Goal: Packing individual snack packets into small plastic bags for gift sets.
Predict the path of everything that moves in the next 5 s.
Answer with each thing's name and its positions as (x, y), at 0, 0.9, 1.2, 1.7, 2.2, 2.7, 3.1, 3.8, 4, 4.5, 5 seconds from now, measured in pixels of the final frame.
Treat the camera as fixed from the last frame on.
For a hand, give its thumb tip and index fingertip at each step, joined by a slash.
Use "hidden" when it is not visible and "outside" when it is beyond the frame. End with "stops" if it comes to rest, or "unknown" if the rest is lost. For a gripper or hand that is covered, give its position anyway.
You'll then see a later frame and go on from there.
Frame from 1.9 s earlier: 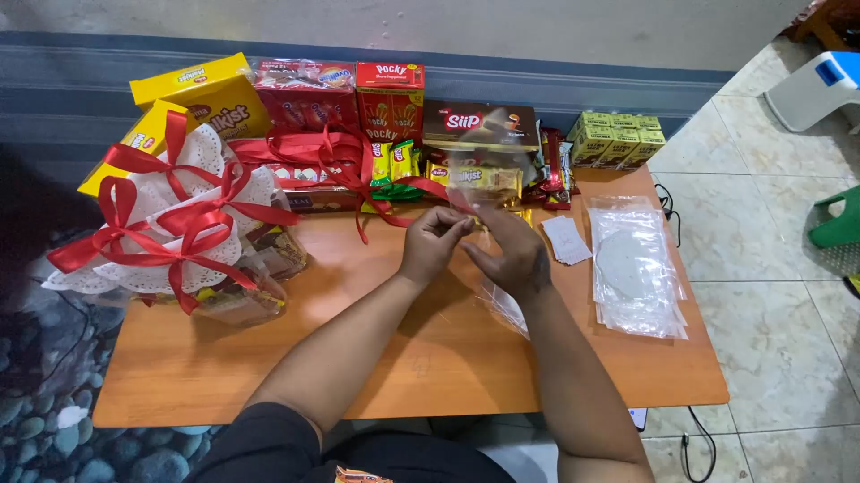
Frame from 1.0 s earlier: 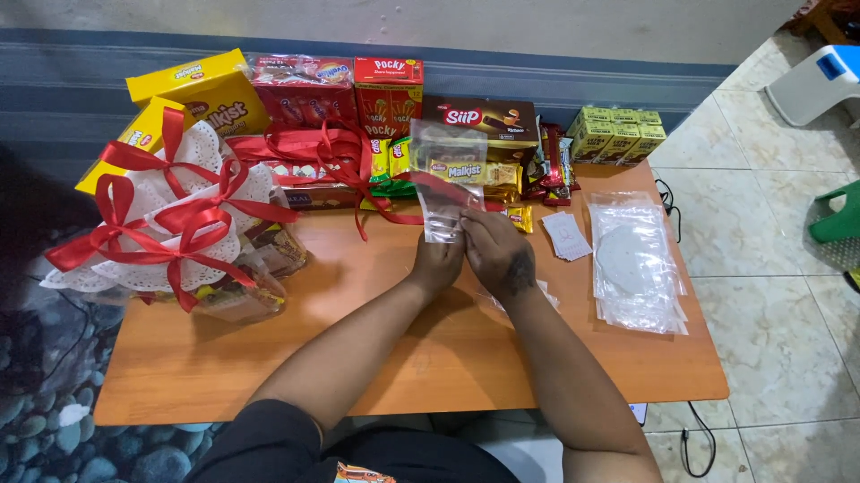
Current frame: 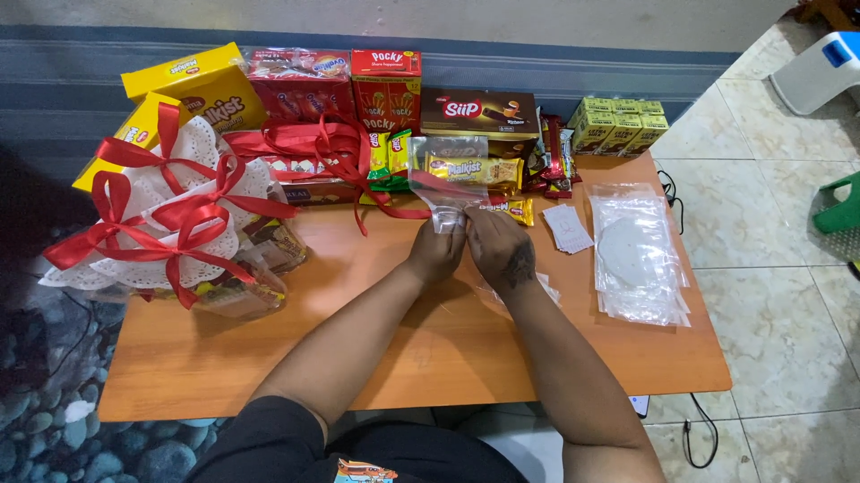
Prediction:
clear plastic bag: (449, 181) (427, 195) (425, 191) (418, 187) (436, 180) (462, 179) (466, 187) (464, 194) (465, 192) (473, 192) (475, 193)
left hand: (464, 222)/(465, 225) (460, 229)/(458, 229) (466, 225)/(459, 220) (475, 222)/(465, 210) (474, 226)/(474, 220) (422, 195)/(409, 163) (402, 180)/(394, 162) (399, 180)/(409, 177) (410, 182)/(416, 185) (407, 184)/(424, 192) (408, 185)/(415, 197)
right hand: (475, 217)/(466, 209) (470, 233)/(460, 211) (453, 239)/(453, 211) (442, 243)/(452, 204) (448, 241)/(459, 210) (482, 226)/(476, 205) (502, 214)/(506, 174) (494, 224)/(491, 190) (512, 216)/(501, 181) (529, 202)/(509, 176) (531, 204)/(508, 181)

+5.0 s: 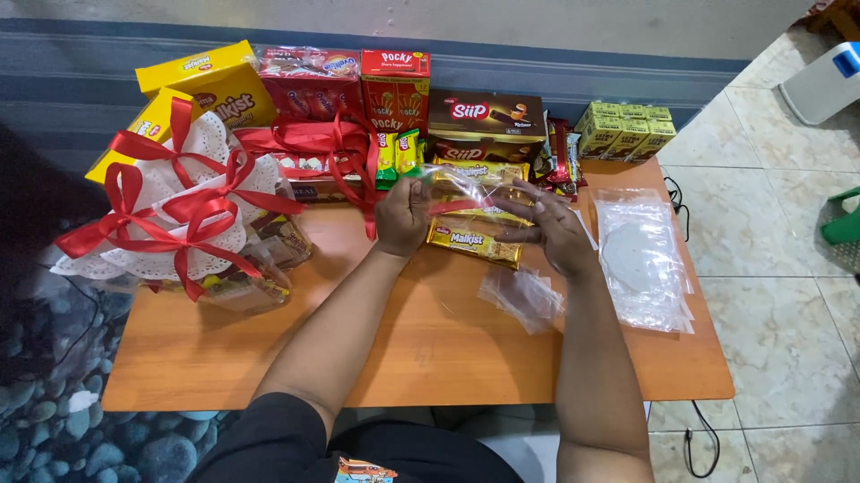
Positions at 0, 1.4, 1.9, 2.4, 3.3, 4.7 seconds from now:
clear plastic bag: (481, 193) (427, 202) (431, 207) (438, 193) (437, 188) (431, 176)
left hand: (415, 183)/(422, 195) (373, 168)/(376, 137) (365, 155)/(376, 146) (414, 195)/(464, 170) (478, 229)/(474, 176) (448, 208)/(462, 165)
right hand: (537, 205)/(514, 182) (438, 276)/(428, 223) (436, 277)/(432, 228) (445, 262)/(439, 210) (457, 243)/(445, 215) (586, 155)/(609, 140)

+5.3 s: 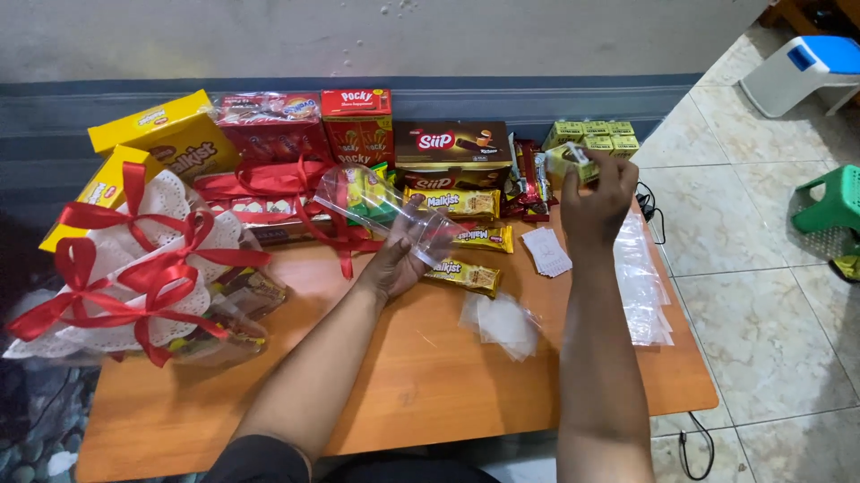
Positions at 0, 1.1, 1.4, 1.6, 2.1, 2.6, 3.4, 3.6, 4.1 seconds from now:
clear plastic bag: (386, 215) (371, 196) (367, 201) (376, 198) (407, 212) (437, 208) stops
small yellow drink carton: (572, 161) (434, 231) (421, 226) (424, 233) (408, 237) (414, 225) stops
left hand: (408, 241)/(420, 194) (440, 249)/(410, 201) (422, 232)/(402, 199) (431, 243)/(406, 208) (478, 264)/(465, 244) (417, 222)/(403, 209) (389, 211)/(394, 193) (399, 212)/(403, 207) (396, 215)/(403, 207)
right hand: (574, 170)/(585, 155) (443, 256)/(468, 219) (452, 250)/(460, 221) (464, 237)/(462, 224) (460, 244)/(454, 250) (461, 240)/(455, 227) (459, 247)/(449, 230) (457, 247)/(447, 230) (455, 252)/(453, 221)

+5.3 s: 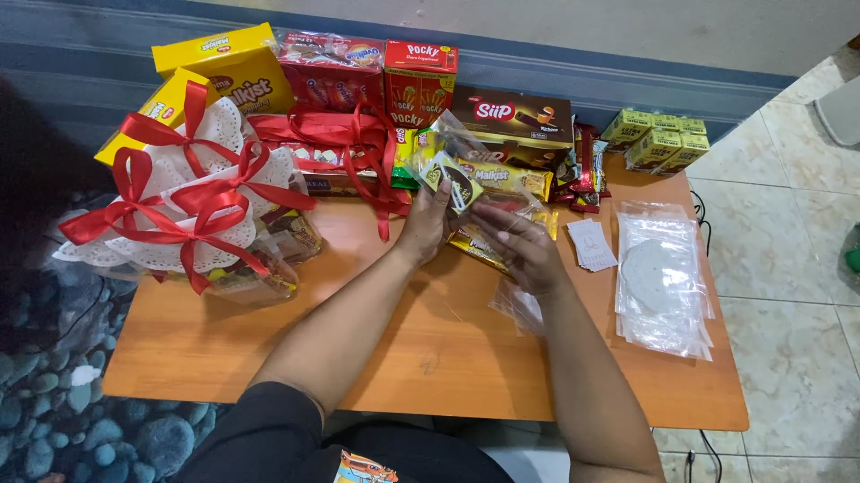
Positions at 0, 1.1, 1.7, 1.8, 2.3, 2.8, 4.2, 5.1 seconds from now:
left hand: (448, 179)/(452, 174) (434, 164)/(441, 167) (436, 163)/(441, 179) (433, 166)/(437, 181) (448, 174)/(440, 187) (447, 169)/(450, 174) (449, 176)/(415, 153) (440, 168)/(441, 168)
right hand: (497, 234)/(485, 205) (502, 227)/(476, 215) (509, 226)/(485, 207) (509, 227)/(488, 207) (492, 246)/(479, 208) (483, 242)/(481, 199) (490, 238)/(485, 222) (489, 241)/(494, 227)

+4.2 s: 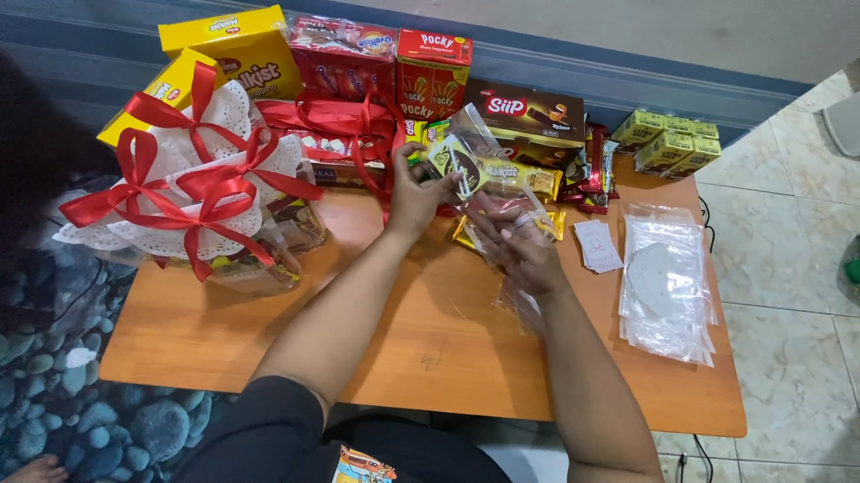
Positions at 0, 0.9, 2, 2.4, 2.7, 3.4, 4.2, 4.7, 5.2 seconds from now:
left hand: (458, 171)/(424, 146) (449, 162)/(450, 163) (457, 172)/(462, 176) (461, 176)/(449, 179) (477, 192)/(459, 173) (473, 187)/(456, 171) (484, 189)/(459, 167) (472, 192)/(465, 179) (474, 191)/(469, 177)
right hand: (498, 236)/(493, 219) (497, 239)/(502, 225) (482, 253)/(471, 213) (497, 245)/(491, 205) (491, 257)/(479, 206) (514, 242)/(498, 186) (508, 249)/(497, 187) (536, 220)/(513, 184) (530, 226)/(509, 185)

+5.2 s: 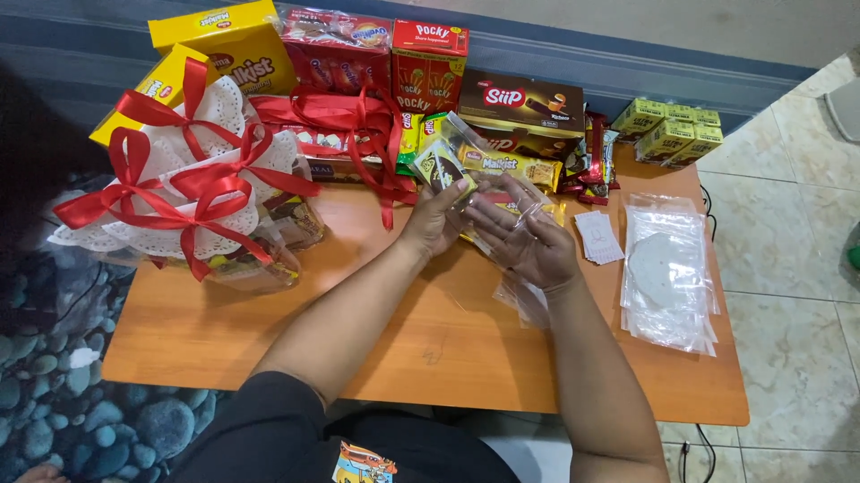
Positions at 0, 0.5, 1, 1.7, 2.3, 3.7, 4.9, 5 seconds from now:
clear plastic bag: (481, 181) (483, 182) (482, 188) (482, 189) (476, 172) (455, 169) stops
small yellow drink carton: (442, 170) (441, 172) (439, 184) (435, 180) (429, 164) (410, 155) stops
dark red snack bar: hidden hidden hidden hidden (589, 187) (616, 199) (578, 214) (578, 214)
left hand: (472, 183)/(466, 169) (467, 181)/(458, 169) (442, 162)/(426, 151) (443, 165)/(437, 156) (459, 180)/(456, 172) (424, 160)/(422, 163) (430, 162)/(421, 153) (429, 162)/(420, 153)
right hand: (528, 217)/(507, 176) (525, 221)/(505, 175) (523, 225)/(499, 182) (516, 228)/(498, 179) (597, 194)/(552, 189) (654, 192)/(657, 197) (615, 192)/(620, 194) (616, 193)/(621, 194)

